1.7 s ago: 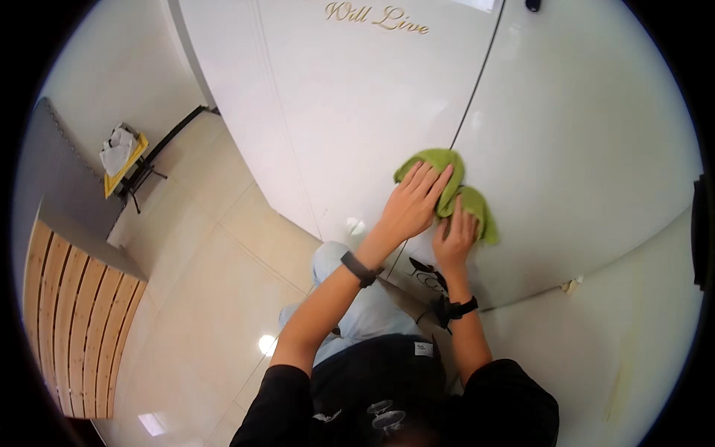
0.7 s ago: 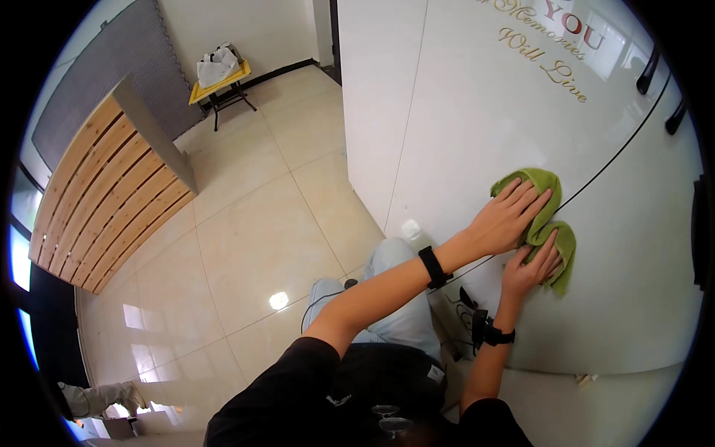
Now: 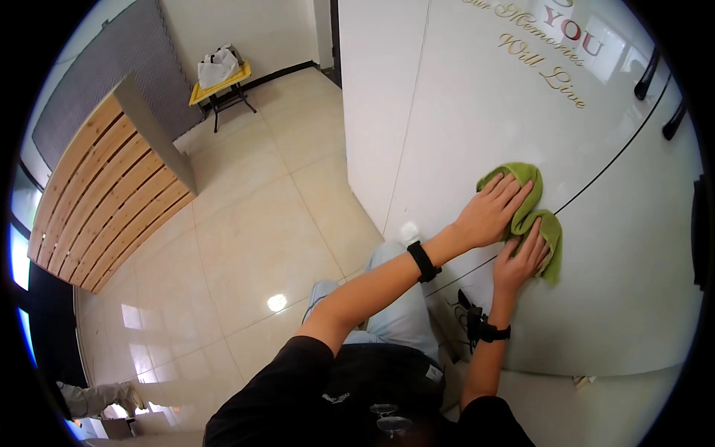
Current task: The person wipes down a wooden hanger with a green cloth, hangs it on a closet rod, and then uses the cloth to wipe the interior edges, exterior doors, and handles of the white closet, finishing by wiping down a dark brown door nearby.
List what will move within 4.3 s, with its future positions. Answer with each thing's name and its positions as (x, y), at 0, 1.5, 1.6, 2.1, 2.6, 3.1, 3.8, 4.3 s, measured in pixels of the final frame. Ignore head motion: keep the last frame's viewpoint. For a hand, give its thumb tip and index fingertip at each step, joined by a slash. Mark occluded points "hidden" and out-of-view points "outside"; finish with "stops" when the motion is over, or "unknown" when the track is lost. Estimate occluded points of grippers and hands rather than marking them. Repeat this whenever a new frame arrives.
green cloth: (527, 213) (537, 220) (527, 228) (516, 223) (549, 220) (589, 277) (572, 265) (540, 218)
left hand: (511, 217)/(528, 180) (515, 229)/(536, 204) (503, 234)/(527, 214) (467, 199)/(488, 172) (495, 169)/(505, 140) (569, 246)/(578, 215) (545, 230)/(561, 200) (508, 183)/(511, 152)
right hand: (520, 236)/(537, 216) (523, 239)/(542, 220) (515, 248)/(532, 228) (532, 258)/(550, 243) (569, 268)/(593, 261) (601, 305)/(622, 312) (586, 289)/(608, 291) (545, 229)/(567, 216)

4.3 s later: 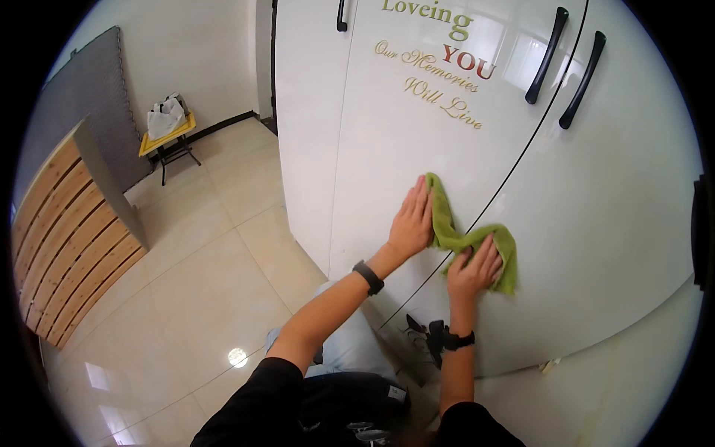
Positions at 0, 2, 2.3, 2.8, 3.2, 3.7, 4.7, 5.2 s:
green cloth: (465, 238) (444, 29) (458, 11) (432, 39) (456, 36) (584, 25) (688, 171) (652, 175)
left hand: (432, 213)/(431, 186) (436, 13)/outside outside outside outside (534, 9)/outside unknown
right hand: (471, 246)/(490, 231) (453, 52)/(474, 33) (506, 34)/(513, 8) (537, 106)/(545, 97) (584, 119)/(593, 109) unknown

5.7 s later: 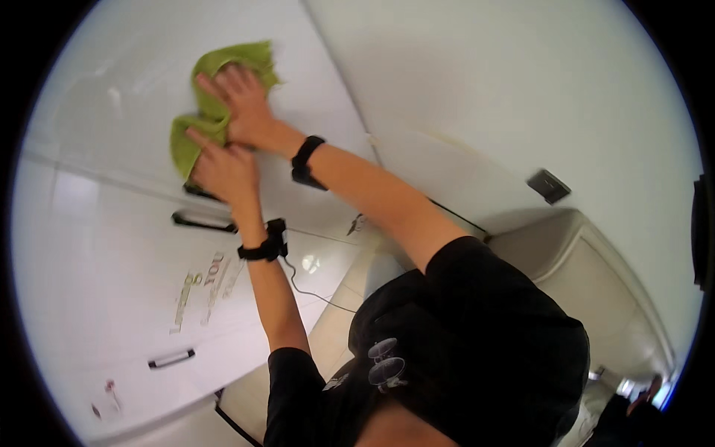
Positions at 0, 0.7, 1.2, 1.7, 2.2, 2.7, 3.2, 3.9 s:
green cloth: (214, 107) (261, 134) (263, 103) (287, 138) (177, 179) (258, 197) (240, 123) (316, 164)
left hand: (231, 140)/(187, 126) (260, 168)/(224, 157) (259, 140)/(230, 122) (286, 188)/(262, 171) (186, 227)/(154, 225) (268, 227)/(245, 216) (263, 156)/(230, 150) (324, 210)/(303, 196)
right hand: (204, 120)/(198, 76) (277, 117)/(276, 86) (287, 76)/(290, 46) (303, 123)/(312, 93) (194, 190)/(166, 169) (279, 213)/(260, 196) (229, 126)/(220, 90) (321, 162)/(328, 135)

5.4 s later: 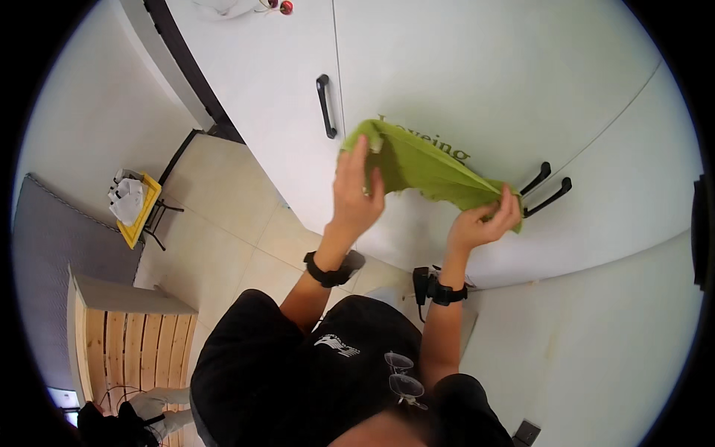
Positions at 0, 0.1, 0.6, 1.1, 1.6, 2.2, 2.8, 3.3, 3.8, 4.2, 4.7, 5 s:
green cloth: (425, 168) (387, 156) (354, 159) (340, 174) (304, 221) (239, 221) (197, 201) (144, 147) (182, 172) (175, 199) (185, 186) (209, 198)
white closet door with coffee cup print: (285, 89) (285, 89) (277, 81) (259, 96) (218, 123) (193, 144) (141, 170) stops
left hand: (372, 165)/(363, 132) (335, 143)/(316, 110) (331, 122)/(330, 109) (303, 132)/(309, 123) (234, 190)/(247, 183) (190, 203)/(196, 193) (187, 202)/(170, 183) (133, 161)/(133, 126) (171, 190)/(174, 156) (159, 225)/(138, 204) (175, 200)/(167, 172) (191, 212)/(192, 186)
right hand: (492, 195)/(503, 184) (457, 173)/(461, 159) (398, 162)/(402, 152) (387, 183)/(390, 174) (343, 217)/(343, 211) (250, 212)/(248, 194) (211, 206)/(226, 178) (144, 162)/(155, 120) (185, 180)/(199, 149) (190, 203)/(193, 181) (186, 190)/(200, 164) (213, 199)/(226, 177)

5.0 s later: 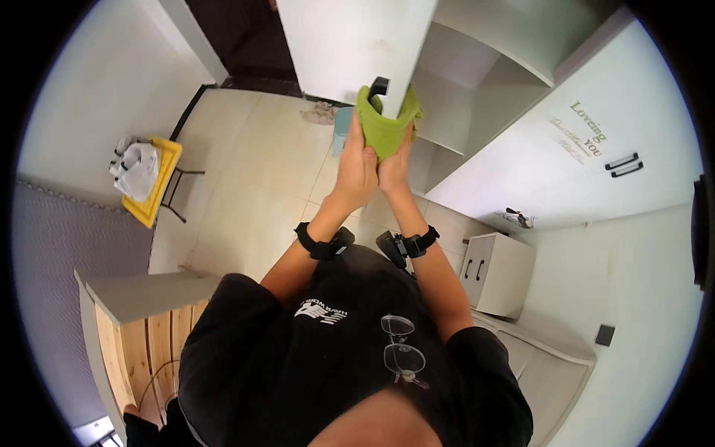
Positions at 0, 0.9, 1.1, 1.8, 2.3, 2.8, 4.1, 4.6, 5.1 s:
green cloth: (387, 123) (370, 174) (365, 159) (345, 137) (342, 144) (343, 149) (343, 141) (346, 147) (369, 120)
white closet door with coffee cup print: (407, 61) (407, 61) (384, 91) (389, 55) (335, 56) (322, 69) (322, 69) (322, 69) (373, 28)
left hand: (371, 140)/(357, 104) (344, 189)/(337, 171) (336, 173)/(323, 149) (342, 169)/(342, 151) (336, 176)/(335, 157) (345, 185)/(336, 159) (320, 185)/(295, 175) (306, 166)/(316, 150) (302, 121)/(340, 104)
right hand: (390, 125)/(397, 101) (369, 159)/(389, 137) (371, 157)/(389, 134) (332, 164)/(354, 124) (320, 175)/(341, 132) (319, 185)/(339, 140) (328, 181)/(340, 119) (335, 162)/(348, 128) (363, 126)/(381, 94)

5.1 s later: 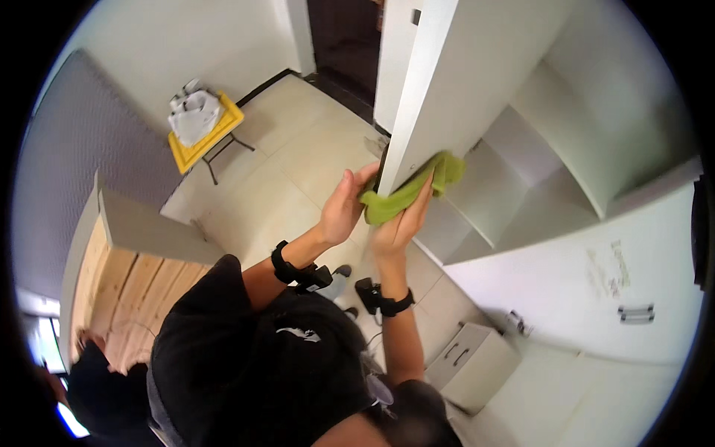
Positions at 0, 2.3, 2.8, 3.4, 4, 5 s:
green cloth: (411, 189) (495, 99) (454, 116) (469, 34) (417, 79) (458, 111)
white closet door with coffee cup print: (452, 101) (471, 68) (402, 92) stops
left hand: (347, 164)/(392, 160) (470, 159)/(495, 115) (442, 135)/(463, 107) (405, 62)/(402, 16) (409, 104)/(393, 69) (425, 123)/(427, 99)
right hand: (403, 193)/(435, 168) (504, 91)/(534, 75) (456, 114)/(475, 93) (463, 33)/(504, 6) (406, 102)/(411, 57) (459, 112)/(480, 85)

